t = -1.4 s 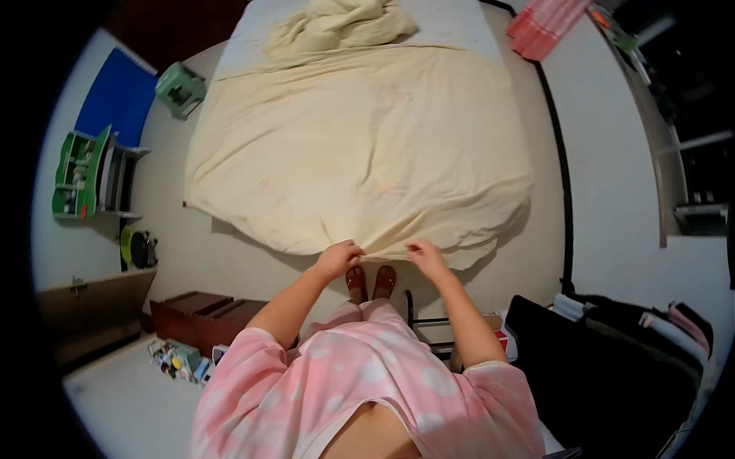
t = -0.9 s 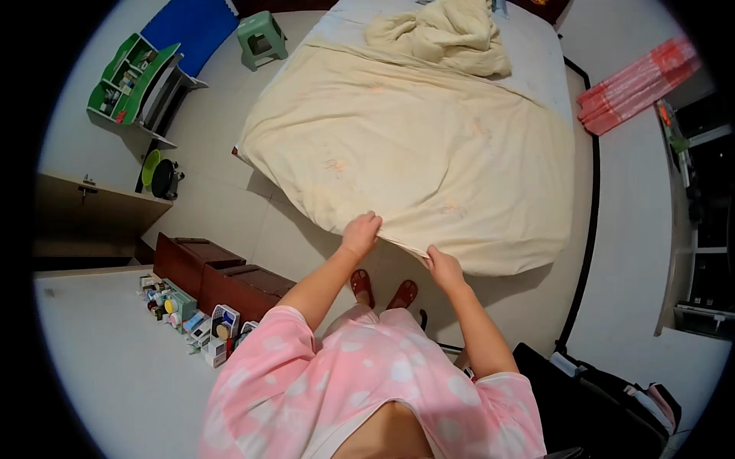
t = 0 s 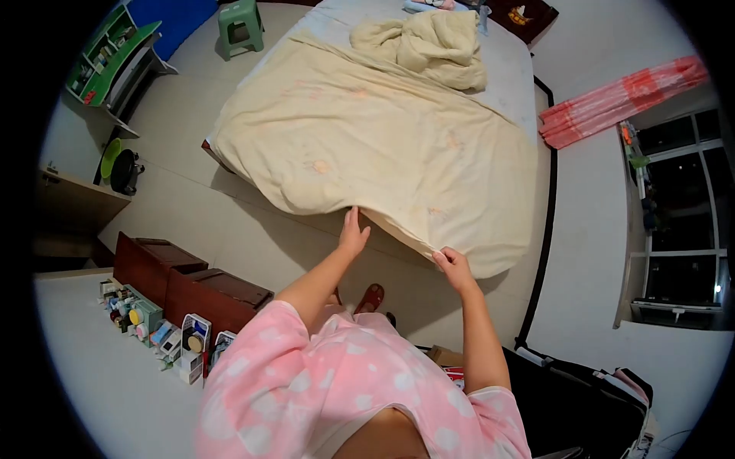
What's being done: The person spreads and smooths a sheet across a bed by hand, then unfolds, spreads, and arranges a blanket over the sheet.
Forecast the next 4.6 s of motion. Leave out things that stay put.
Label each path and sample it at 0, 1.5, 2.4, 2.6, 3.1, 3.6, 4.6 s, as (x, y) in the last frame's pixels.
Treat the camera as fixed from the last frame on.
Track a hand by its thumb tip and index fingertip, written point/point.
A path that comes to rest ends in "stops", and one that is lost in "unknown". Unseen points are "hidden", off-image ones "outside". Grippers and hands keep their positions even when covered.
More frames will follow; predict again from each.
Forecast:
pale yellow floral sheet: (381, 147) (353, 156) (362, 165) (381, 152) stops
left hand: (369, 228)/(353, 207) (233, 237)/(232, 231) (217, 258)/(213, 254) (234, 258)/(230, 251) (298, 208)/(296, 200) (315, 161)/(314, 155) (378, 90)/(376, 86)
right hand: (435, 255)/(439, 263) (429, 248)/(434, 250) (412, 293)/(411, 290) (410, 290)/(407, 286) (418, 275)/(416, 272) (423, 225)/(421, 222) (439, 105)/(436, 105)

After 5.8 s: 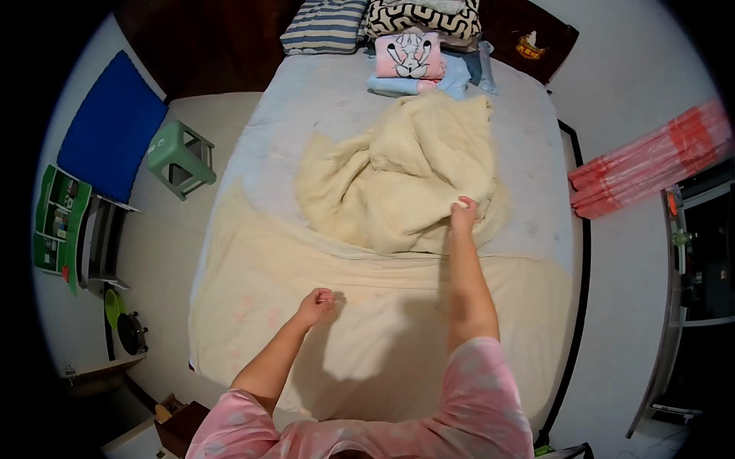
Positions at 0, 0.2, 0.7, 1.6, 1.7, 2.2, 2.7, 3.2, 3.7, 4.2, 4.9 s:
cream fleece blanket: (408, 178) (411, 188) (412, 195) (412, 236) (410, 237) (401, 261) (393, 276) (378, 303) (364, 367) (340, 397) (345, 357)
left hand: (332, 300)/(331, 291) (338, 267)/(334, 254) (394, 244)/(404, 233) (386, 312)/(386, 283) (379, 311)/(380, 295) (328, 388)/(332, 372) (331, 378)/(328, 352) outside/(308, 432) (265, 437)/(265, 415) (266, 451)/(278, 445) outside
right hand: (453, 209)/(461, 197) (411, 249)/(423, 226) (419, 280)/(425, 267) (368, 358)/(361, 353) (370, 364)/(365, 356) (433, 297)/(437, 284) (354, 423)/(344, 408) (382, 343)/(395, 328) outside outside (323, 417)/(337, 397)

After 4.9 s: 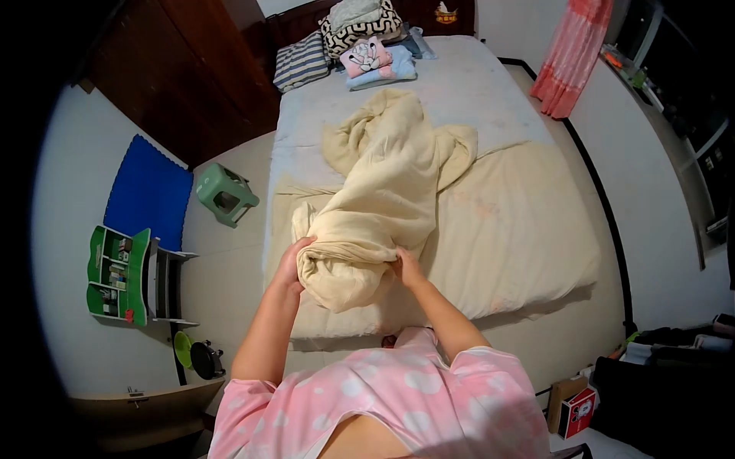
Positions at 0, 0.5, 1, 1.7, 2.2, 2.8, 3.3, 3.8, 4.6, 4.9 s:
cream fleece blanket: (385, 195) (380, 191) (378, 209) (368, 224) (378, 220) (352, 230) (350, 199) (364, 178) (361, 181) (358, 181)
left hand: (314, 236)/(327, 239) (309, 236)/(323, 239) (311, 258)/(290, 240) (374, 277)/(377, 265) (297, 262)/(301, 253) (361, 291)/(379, 306) (320, 278)/(323, 261) (297, 277)/(300, 264) (291, 296)/(294, 283) (279, 289)/(283, 277)
right hand: (385, 261)/(392, 242) (379, 258)/(384, 241) (453, 258)/(447, 252) (430, 274)/(422, 265) (454, 250)/(451, 246) (384, 291)/(382, 287) (384, 234)/(391, 233) (387, 187)/(394, 186) (380, 191)/(386, 192) (401, 161)/(401, 147)

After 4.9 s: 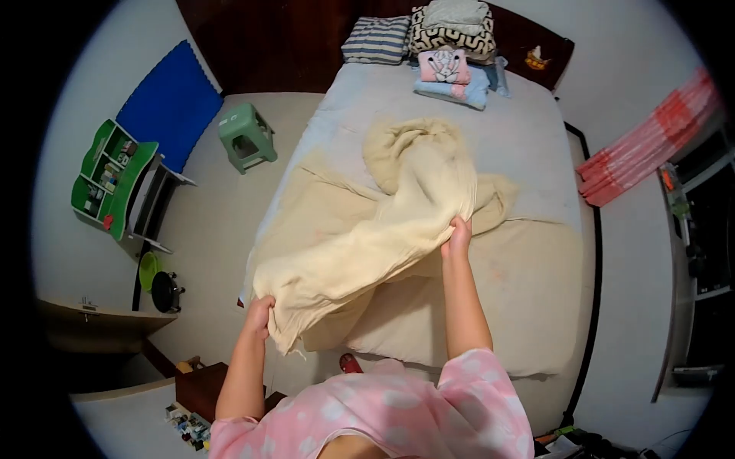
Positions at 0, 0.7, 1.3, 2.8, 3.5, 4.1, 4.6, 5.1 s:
cream fleece blanket: (402, 224) (415, 237) (392, 240) (470, 304) (464, 269) (494, 290) (468, 306) (397, 323)
left hand: (276, 302)/(282, 286) (374, 314)/(382, 293) (325, 355)/(322, 333) (412, 333)/(414, 312) (448, 299)/(443, 284) (457, 301)/(453, 284) (428, 310)/(425, 303) (326, 369)/(329, 352)
right hand: (452, 220)/(457, 202) (427, 288)/(420, 287) (413, 210)/(408, 210) (530, 362)/(540, 361) (497, 277)/(498, 270) (573, 344)/(569, 346) (467, 315)/(467, 299) (333, 334)/(334, 315)

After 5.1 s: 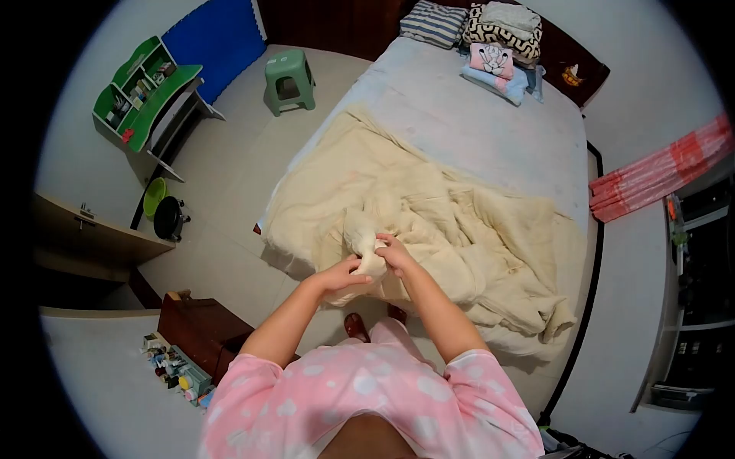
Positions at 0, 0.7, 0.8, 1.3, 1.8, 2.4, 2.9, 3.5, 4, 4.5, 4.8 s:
pale yellow floral sheet: (333, 184) (333, 184) (333, 184) (333, 184) (333, 184) (333, 184) (388, 166) (384, 140) (365, 121) (355, 103) (367, 94)
cream fleece blanket: (436, 252) (433, 240) (430, 241) (440, 239) (419, 214) (427, 226) (395, 218) stops
left hand: (368, 279)/(372, 264) (332, 221)/(328, 215) (340, 221)/(331, 210) (353, 215)/(354, 216) (294, 206)/(294, 206) (321, 172)/(321, 164) (346, 162)/(345, 143) stops
right hand: (376, 250)/(377, 234) (397, 214)/(407, 213) (386, 209)/(400, 206) (405, 192)/(408, 189) (445, 151)/(444, 152) (398, 178)/(400, 177) (409, 158)/(409, 162) (399, 127)/(405, 125) (369, 106)/(374, 104) (355, 102)/(359, 91) (371, 132)/(373, 128)

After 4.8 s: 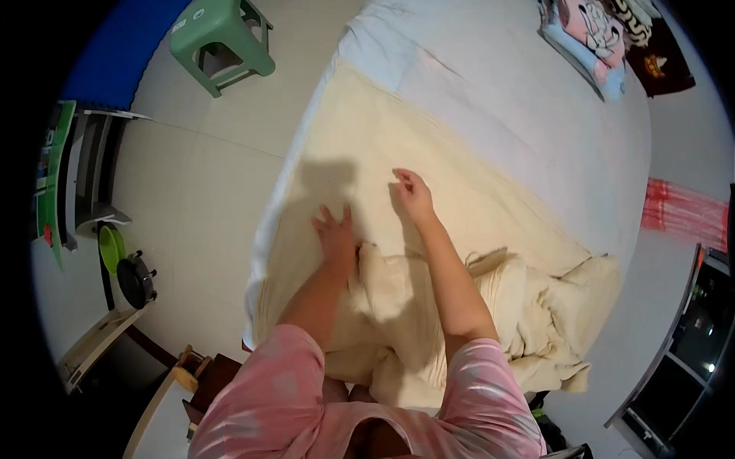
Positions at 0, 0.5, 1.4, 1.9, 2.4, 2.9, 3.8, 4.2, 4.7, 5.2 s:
cream fleece blanket: (431, 321) (480, 358) (443, 339) (386, 278) (370, 260) (422, 297) (404, 380) (406, 355) (462, 264) (462, 264)
left hand: (348, 236)/(345, 206) (393, 300)/(377, 279) (308, 282)/(305, 273) (327, 253)/(302, 221) (326, 245)/(303, 219) (319, 246)/(299, 223) (253, 352)/(250, 338) (279, 358)/(259, 338) (330, 425)/(329, 409) (413, 452)/(413, 436)
right hand: (397, 186)/(399, 170) (454, 319)/(465, 306) (456, 215)/(456, 218) (375, 118)/(374, 110) (356, 101)/(363, 79) (367, 253)/(374, 228) (338, 391)/(327, 371) (331, 384)/(331, 367) outside outside/(492, 453)

